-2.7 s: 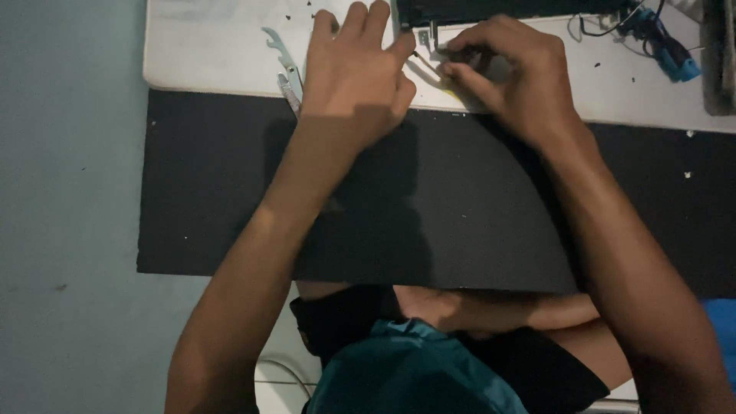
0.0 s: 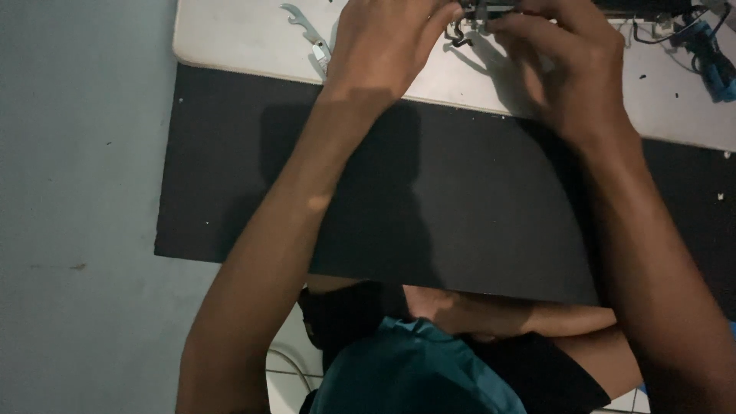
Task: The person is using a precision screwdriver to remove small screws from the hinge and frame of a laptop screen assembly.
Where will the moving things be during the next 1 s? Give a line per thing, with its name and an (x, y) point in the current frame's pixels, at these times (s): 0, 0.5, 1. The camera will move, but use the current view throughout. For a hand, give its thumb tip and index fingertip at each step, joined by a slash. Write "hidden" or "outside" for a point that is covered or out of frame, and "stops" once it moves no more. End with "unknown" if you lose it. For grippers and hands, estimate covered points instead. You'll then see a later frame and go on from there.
black laptop screen assembly: (563, 6) (567, 2) outside
right hand: (507, 37)/(497, 27) (513, 38)/(494, 28) (494, 26)/(480, 16)

